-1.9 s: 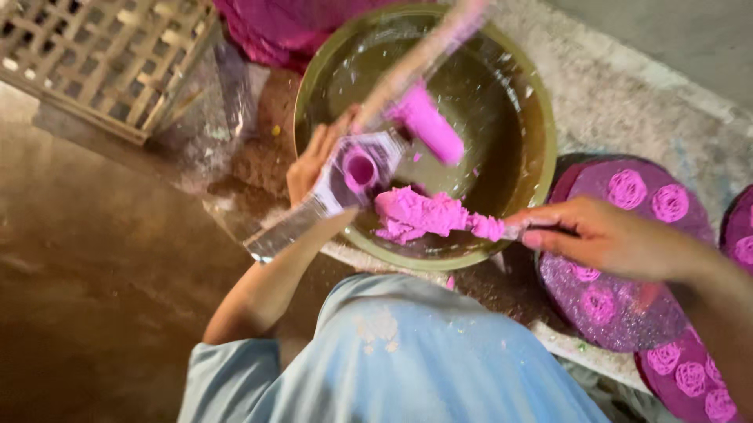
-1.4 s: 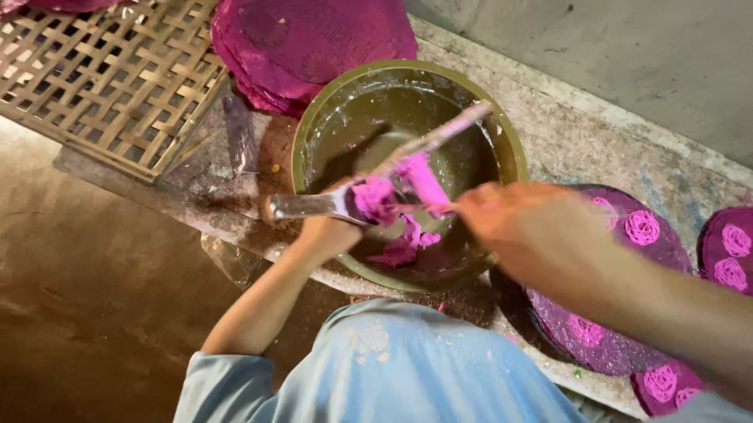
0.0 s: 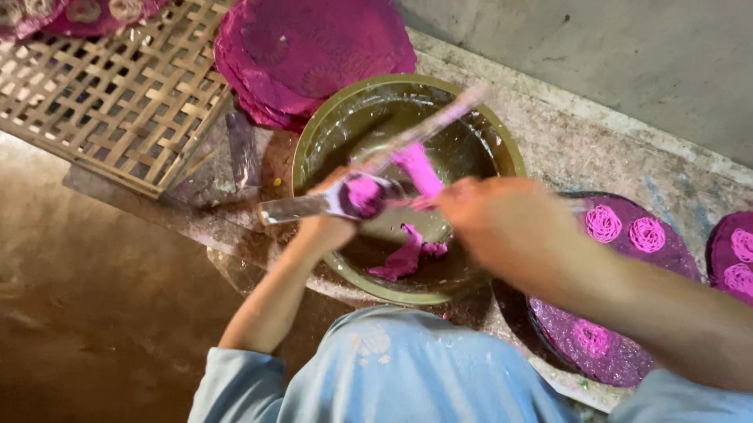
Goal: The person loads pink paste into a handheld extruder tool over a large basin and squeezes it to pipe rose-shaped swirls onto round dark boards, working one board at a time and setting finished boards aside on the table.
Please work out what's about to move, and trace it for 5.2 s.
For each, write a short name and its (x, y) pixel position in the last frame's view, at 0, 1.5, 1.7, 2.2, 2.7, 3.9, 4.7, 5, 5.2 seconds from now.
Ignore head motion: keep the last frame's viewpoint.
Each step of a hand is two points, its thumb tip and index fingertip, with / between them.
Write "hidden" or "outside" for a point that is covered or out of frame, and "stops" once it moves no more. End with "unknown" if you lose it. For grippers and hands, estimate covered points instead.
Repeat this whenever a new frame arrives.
wooden hand extruder press: (365, 193) (551, 298) (596, 347) (675, 344) (737, 402) (691, 311) (674, 317) (675, 268) (658, 270)
left hand: (376, 194)/(373, 165) (506, 331)/(518, 297) (562, 354)/(563, 321) (648, 377)/(684, 330) (702, 313)/outside (648, 207)/(682, 215) (623, 225)/(663, 219) (627, 180)/(656, 180) (617, 179)/(632, 187)
right hand: (449, 206)/(438, 192) (702, 306)/(657, 231) (689, 409)/(708, 378) outside/(696, 377) outside (749, 364)/(696, 372) (738, 368)/(667, 375) (718, 316)/(672, 335) (706, 310)/(671, 337)

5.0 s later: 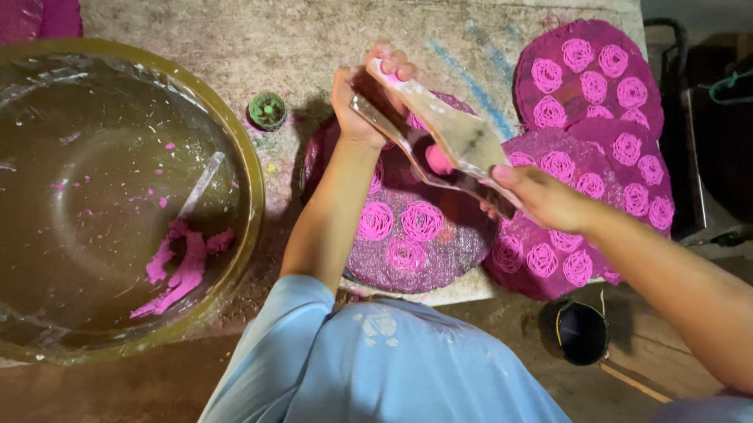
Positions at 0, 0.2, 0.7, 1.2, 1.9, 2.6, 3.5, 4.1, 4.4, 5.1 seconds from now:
wooden hand extruder press: (445, 145) (435, 152) (451, 140) (458, 129) (496, 137) (494, 134) (522, 162) (491, 242) (483, 235) (504, 209)
left hand: (352, 67)/(380, 53) (351, 67)/(371, 69) (359, 59)/(381, 61) (405, 104)/(416, 114) (418, 38)/(443, 50) (415, 43)/(438, 52) (431, 115)/(448, 124) (416, 150)/(438, 174) (412, 143)/(436, 166) (456, 190)/(459, 195)
right hand: (499, 174)/(480, 205) (490, 172)/(479, 208) (495, 167)/(496, 201) (505, 159)/(491, 177) (533, 168)/(518, 199) (532, 159)/(529, 194) (559, 198)/(533, 221) (528, 268)/(523, 295) (524, 262)/(524, 292) (538, 248)/(537, 261)

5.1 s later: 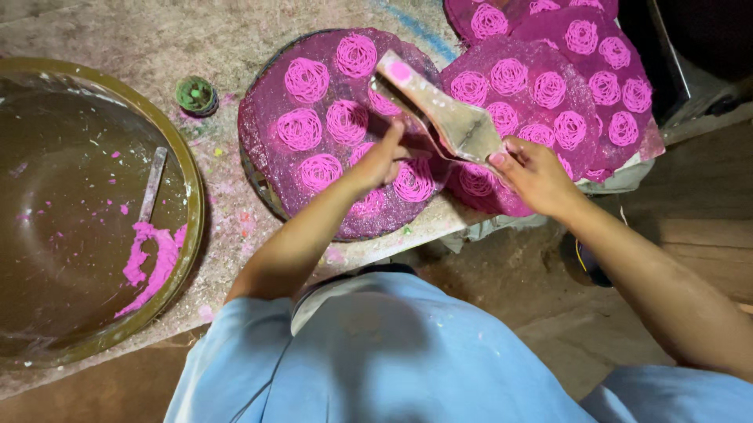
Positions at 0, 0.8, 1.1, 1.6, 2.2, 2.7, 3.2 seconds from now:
wooden hand extruder press: (453, 127) (424, 104) (429, 90) (446, 83) (479, 72) (521, 124) (348, 114)
left hand: (401, 121)/(413, 130) (326, 30)/(355, 51) (328, 22)/(356, 42) (366, 21)/(402, 35) (384, 134)/(388, 85) (62, 232)/(28, 206) outside
right hand: (495, 157)/(500, 171) (475, 109)/(482, 136) (478, 98)/(486, 122) (490, 96)/(497, 114) (514, 110)/(499, 131) (509, 181)/(478, 167) (349, 170)/(326, 172)

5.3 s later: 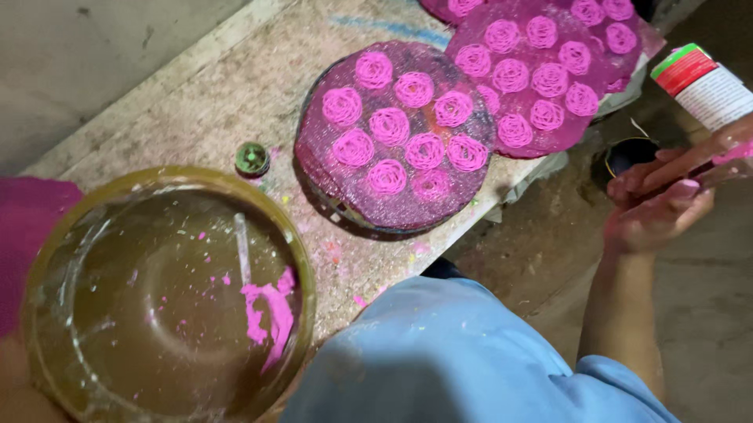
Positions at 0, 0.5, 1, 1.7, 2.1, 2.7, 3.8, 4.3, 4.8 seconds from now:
wooden hand extruder press: (720, 147) (627, 136) (601, 60) (472, 73) (387, 335) (222, 367) (215, 367) (175, 358) (195, 333)
metal spatula: (244, 256) (244, 256) (244, 256) (244, 256) (244, 256) (244, 256) (307, 289) (258, 271) (180, 335)
round magenta mesh sheet: hidden outside (163, 234) (379, 132) (370, 141) stops
right hand: (695, 192)/(660, 168) (659, 130)/(621, 117) (635, 44)/(592, 56) (514, 125)/(503, 116) (422, 281)/(383, 256) (217, 248)/(206, 269) (321, 279)/(313, 277) (273, 265)/(268, 267) (203, 325)/(195, 325)

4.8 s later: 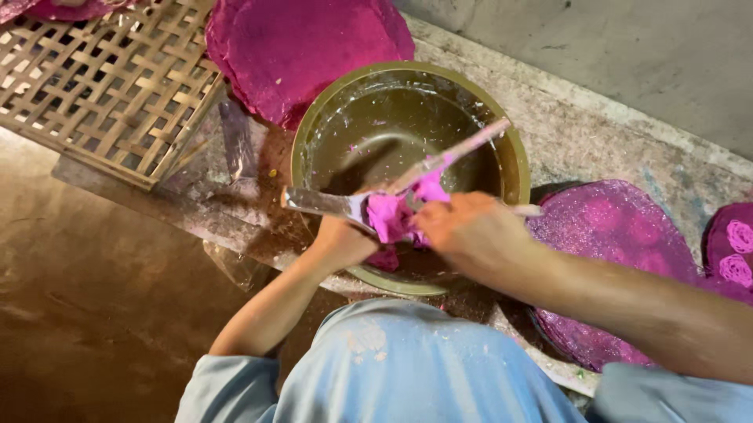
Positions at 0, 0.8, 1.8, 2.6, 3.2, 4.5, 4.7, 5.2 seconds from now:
wooden hand extruder press: (386, 209) (370, 144) (383, 185) (357, 174) (360, 174) (334, 134) (340, 152) (346, 119)
metal spatula: (421, 209) (417, 192) (457, 194) (426, 166) (423, 172) (470, 122) (464, 107) (439, 136)
left hand: (393, 220)/(396, 192) (371, 157)/(355, 108) (391, 212)/(391, 168) (352, 172)/(365, 130) (362, 184)/(363, 134) (339, 173)/(341, 150) (334, 198)/(350, 171) (363, 168)/(364, 135)
right hand: (444, 224)/(437, 217) (432, 212)/(428, 190) (421, 209)/(422, 200) (492, 191)/(474, 178) (481, 179)/(460, 173) (482, 154)/(472, 120) (493, 129)/(474, 94) (461, 158)/(447, 137)

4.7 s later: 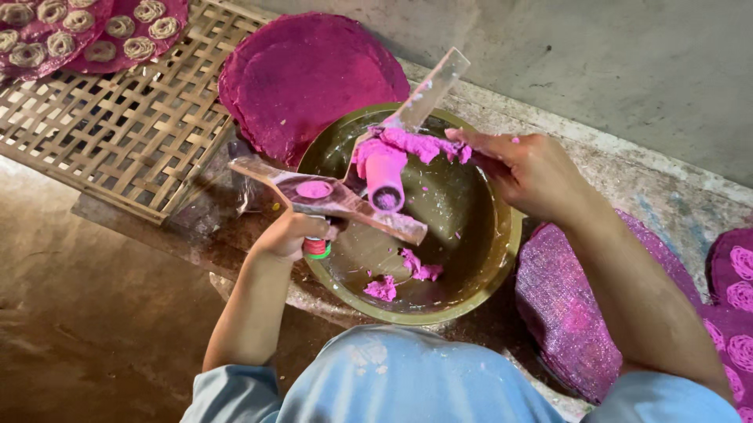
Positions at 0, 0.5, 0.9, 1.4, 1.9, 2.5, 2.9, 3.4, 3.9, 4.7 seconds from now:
wooden hand extruder press: (335, 188) (339, 158) (370, 190) (377, 177) (301, 188) (537, 336) outside (730, 377) (673, 348) (665, 332)
metal spatula: (445, 147) (427, 171) (466, 176) (450, 170) (435, 254) (455, 267) (474, 280) stops
left hand: (329, 231)/(344, 205) (355, 203)/(357, 172) (381, 209)/(375, 155) (394, 202)/(363, 137) (327, 222)/(310, 175) (515, 370)/(527, 329) outside/(643, 384) (709, 383)/outside (604, 272)/(622, 261) (596, 242)/(623, 248)
right hand: (474, 165)/(453, 135) (450, 191)/(436, 172) (482, 189)/(478, 189) (471, 187)/(461, 165) (458, 260)/(454, 259) (690, 368)/(671, 266) outside outside/(701, 408) (733, 407)/(669, 412) (721, 387)/(693, 408)

